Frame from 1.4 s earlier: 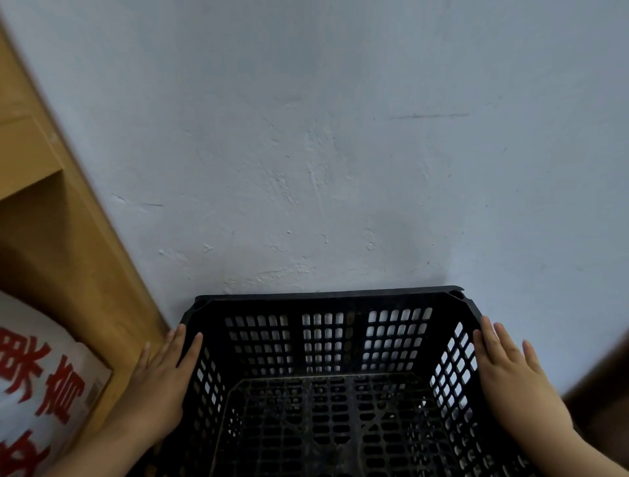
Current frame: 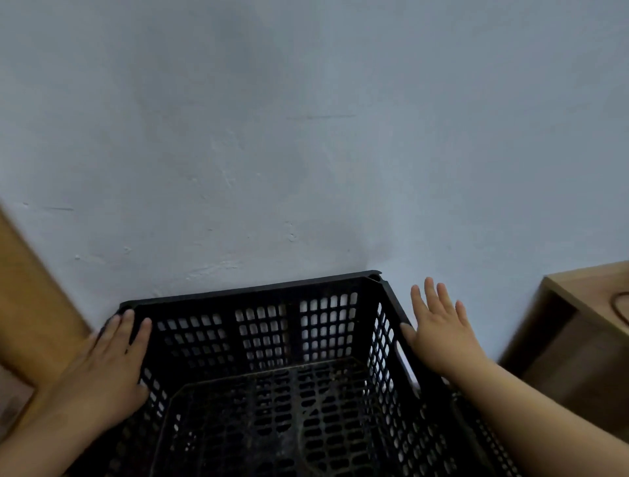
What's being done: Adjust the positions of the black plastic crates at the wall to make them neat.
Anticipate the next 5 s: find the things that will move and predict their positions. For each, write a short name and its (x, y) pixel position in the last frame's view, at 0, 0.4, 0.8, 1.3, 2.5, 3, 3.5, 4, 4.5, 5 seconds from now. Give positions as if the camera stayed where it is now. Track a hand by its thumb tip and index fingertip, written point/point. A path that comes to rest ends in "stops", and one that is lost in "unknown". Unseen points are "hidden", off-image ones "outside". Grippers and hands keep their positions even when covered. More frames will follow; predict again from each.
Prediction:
black plastic crate: (486, 447) (486, 447) (486, 447) (468, 457) outside outside hidden hidden (460, 322) (231, 272)
left hand: (153, 374)/(144, 309) (389, 321)/(369, 266) (486, 395)/(461, 344) (411, 457)/(402, 426) outside outside unknown
right hand: (403, 316)/(415, 279) (544, 325)/(551, 285) (588, 378)/(581, 343) (538, 447)/(524, 428) outside outside unknown

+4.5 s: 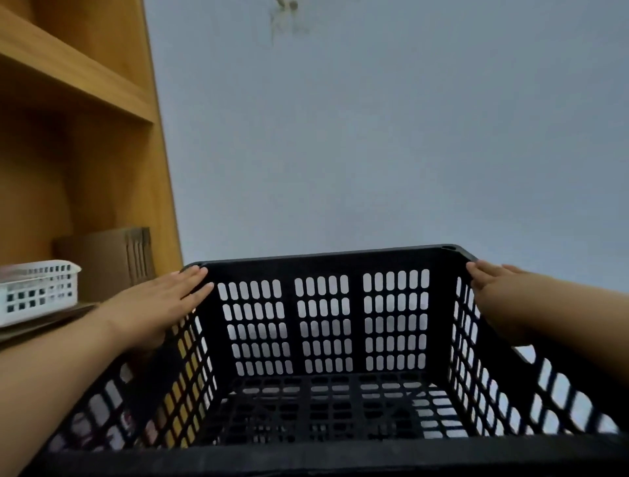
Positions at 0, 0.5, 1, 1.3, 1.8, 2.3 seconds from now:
black plastic crate: (332, 379) (269, 360) (256, 373) (251, 378) (255, 376) (258, 367)
left hand: (164, 315)/(216, 272) (186, 320)/(219, 292) (176, 342)/(209, 303) (173, 341)/(205, 301) (175, 340)/(203, 300) (179, 336)/(206, 300)
right hand: (495, 317)/(471, 285) (418, 332)/(407, 308) (416, 333)/(395, 290) (417, 332)/(402, 284) (413, 330)/(404, 282) (414, 327)/(403, 283)

